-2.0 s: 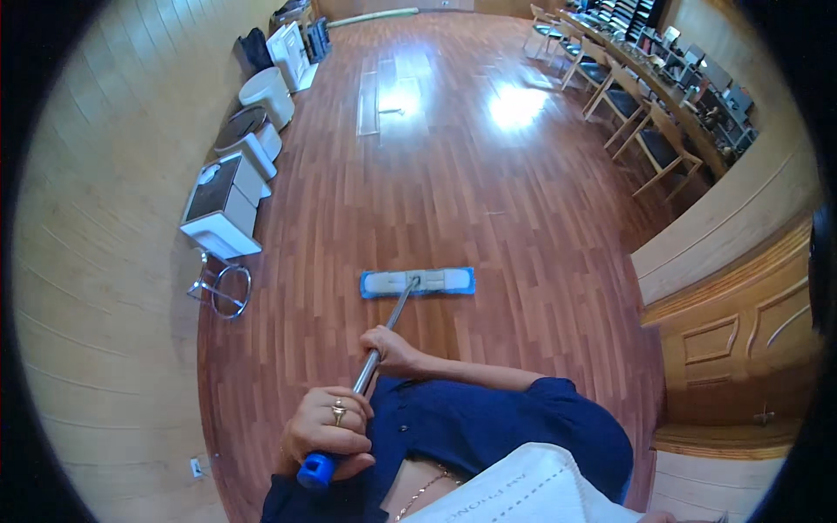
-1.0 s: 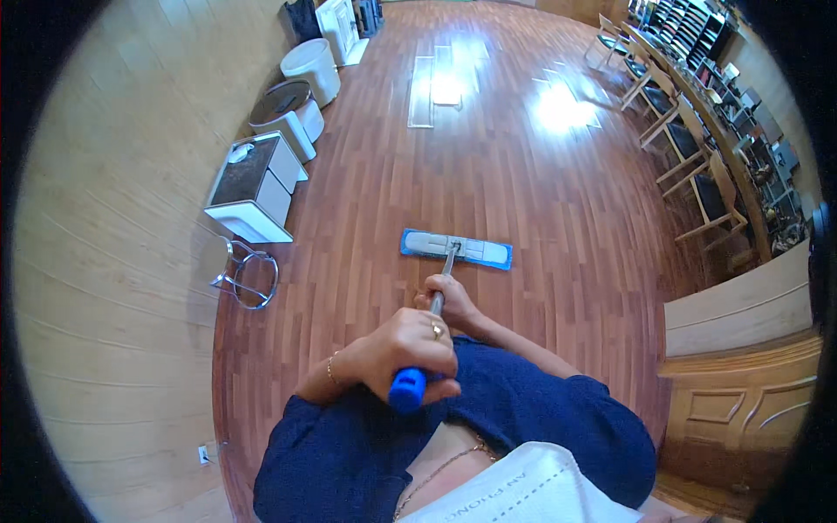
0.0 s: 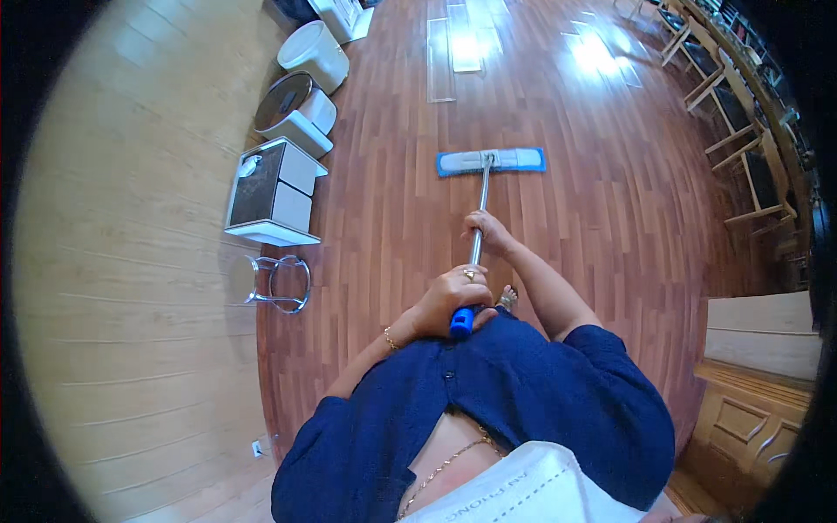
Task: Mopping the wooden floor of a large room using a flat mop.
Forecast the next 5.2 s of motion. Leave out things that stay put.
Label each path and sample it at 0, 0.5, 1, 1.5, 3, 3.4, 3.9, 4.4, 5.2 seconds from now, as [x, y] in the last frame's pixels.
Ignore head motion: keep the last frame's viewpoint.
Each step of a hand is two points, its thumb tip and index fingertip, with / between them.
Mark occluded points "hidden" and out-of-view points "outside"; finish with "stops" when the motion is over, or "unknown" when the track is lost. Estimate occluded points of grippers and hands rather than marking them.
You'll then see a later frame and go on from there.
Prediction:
flat mop with blue pad and metal handle: [484, 200] [494, 176] [483, 112] [464, 54] outside outside outside outside outside
left hand: [490, 314]/[483, 307] [493, 297]/[477, 277] [492, 166]/[475, 160] [479, 75]/[471, 72] outside outside outside outside outside
right hand: [463, 237]/[472, 233] [445, 231]/[458, 227] [450, 171]/[460, 167] [456, 102]/[467, 97] [456, 34]/[464, 32] [457, 29]/[462, 27] [453, 11]/[460, 9] [438, 4]/[444, 2] outside

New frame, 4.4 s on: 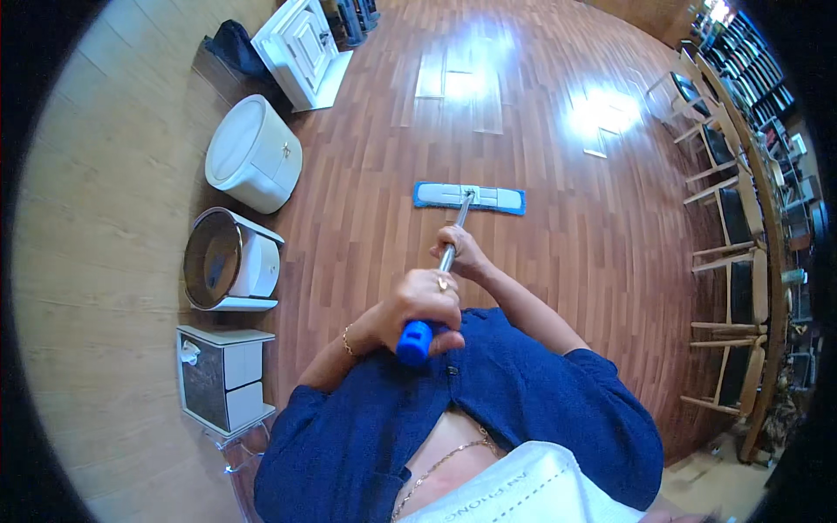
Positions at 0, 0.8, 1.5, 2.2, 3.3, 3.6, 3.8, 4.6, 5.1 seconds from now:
flat mop with blue pad and metal handle: [462, 218] [494, 145] [500, 100] [481, 52] [461, 28] [474, 21] [482, 2] outside outside
left hand: [463, 344]/[447, 331] [514, 212]/[495, 203] [521, 144]/[507, 137] [496, 71]/[480, 67] [469, 32]/[458, 29] [485, 28]/[478, 26] outside outside outside
right hand: [432, 253]/[446, 249] [453, 189]/[464, 188] [463, 146]/[468, 144] [464, 95]/[472, 92] [451, 68]/[459, 67] [464, 57]/[472, 55] [463, 37]/[472, 36] [473, 13]/[479, 15] [475, 10]/[480, 9]

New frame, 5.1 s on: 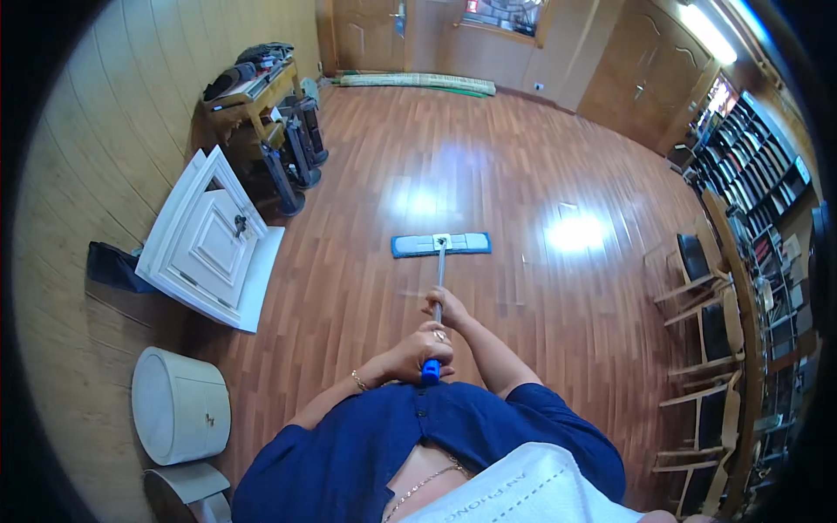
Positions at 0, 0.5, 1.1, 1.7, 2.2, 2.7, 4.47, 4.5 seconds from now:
flat mop with blue pad and metal handle: [441, 277] [425, 249] [441, 187] [453, 143] [442, 115] [431, 92] [440, 48] [440, 47]
left hand: [451, 372]/[437, 367] [444, 329]/[433, 324] [457, 230]/[449, 228] [467, 165]/[460, 159] [455, 128]/[449, 125] [439, 96]/[434, 94] [434, 33]/[429, 34] [434, 33]/[429, 34]
right hand: [420, 309]/[430, 306] [408, 277]/[421, 280] [421, 222]/[429, 222] [424, 181]/[433, 180] [426, 152]/[434, 150] [421, 128]/[429, 127] [420, 70]/[425, 71] [420, 69]/[426, 70]

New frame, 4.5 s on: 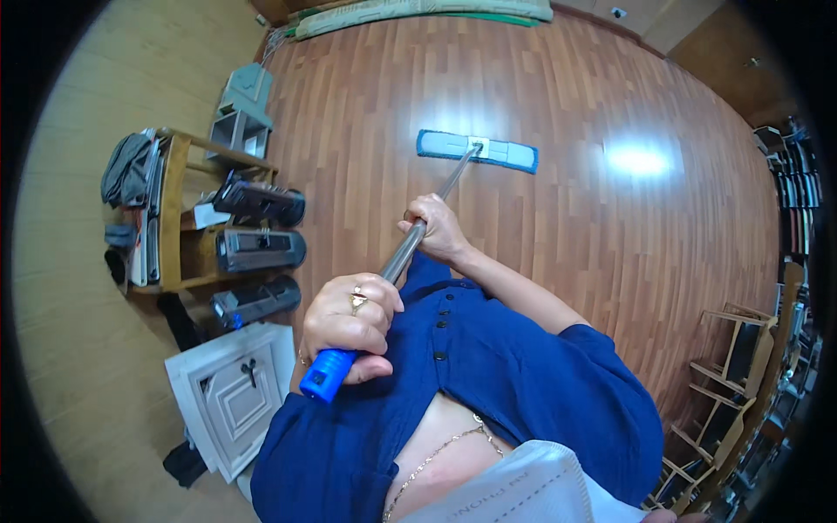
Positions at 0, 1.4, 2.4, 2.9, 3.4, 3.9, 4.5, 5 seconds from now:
flat mop with blue pad and metal handle: [447, 187] outside outside outside outside [609, 89] [642, 90] outside
left hand: [398, 373]/[380, 350] outside outside outside outside unknown
right hand: [402, 226]/[418, 224] [378, 28]/[392, 31] outside outside outside [589, 72]/[588, 78] [599, 55]/[600, 58] [630, 72]/[627, 79]

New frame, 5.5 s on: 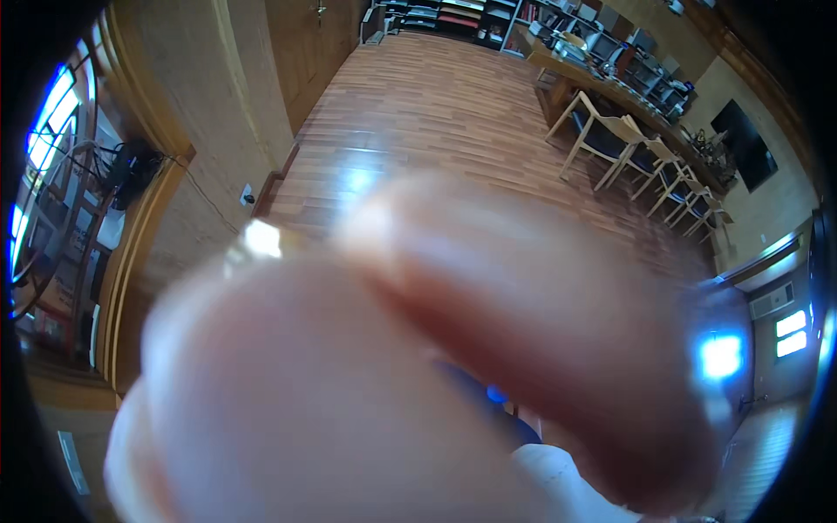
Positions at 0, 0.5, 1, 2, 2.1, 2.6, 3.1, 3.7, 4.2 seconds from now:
flat mop with blue pad and metal handle: [497, 395] [497, 332] [556, 313] [626, 310] [632, 305] [639, 279] [651, 285] [679, 287] [694, 283]
left hand: outside [438, 401]/[469, 381] [562, 335]/[555, 336] [652, 324]/[641, 321] [654, 316]/[645, 313] [665, 274]/[658, 274] [674, 281]/[663, 280] [704, 282]/[694, 283] [719, 276]/[709, 275]
right hand: [496, 340]/[504, 350] [478, 328]/[485, 337] [530, 314]/[536, 321] [599, 310]/[601, 317] [602, 304]/[604, 310] [613, 292]/[615, 294] [613, 295]/[615, 297] [655, 300]/[656, 303] [666, 294]/[666, 297]

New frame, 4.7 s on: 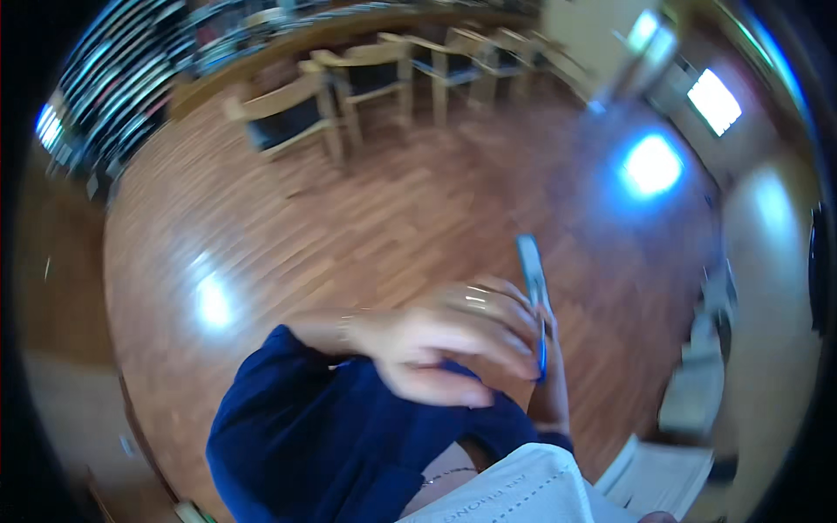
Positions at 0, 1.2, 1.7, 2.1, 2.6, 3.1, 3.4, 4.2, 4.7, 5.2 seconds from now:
flat mop with blue pad and metal handle: [540, 314] [631, 263] [658, 254] [664, 234] [674, 218] [686, 222] [689, 210] [712, 220] [708, 192] [695, 165]
left hand: [417, 405]/[463, 388] [710, 167]/[706, 155] [630, 284]/[645, 275] [647, 275]/[644, 271] [660, 266]/[655, 261] [670, 263]/[666, 261] [667, 235]/[668, 236] [698, 256]/[697, 255] [697, 224]/[696, 224] [686, 194]/[681, 190]
right hand: [621, 312]/[618, 311] [630, 289]/[634, 288] [683, 302]/[689, 306] [698, 257]/[700, 266] [717, 242]/[712, 250] [725, 245]/[721, 252] [710, 233]/[709, 237] [752, 240]/[748, 250] [738, 205]/[737, 210] [732, 187]/[730, 190]

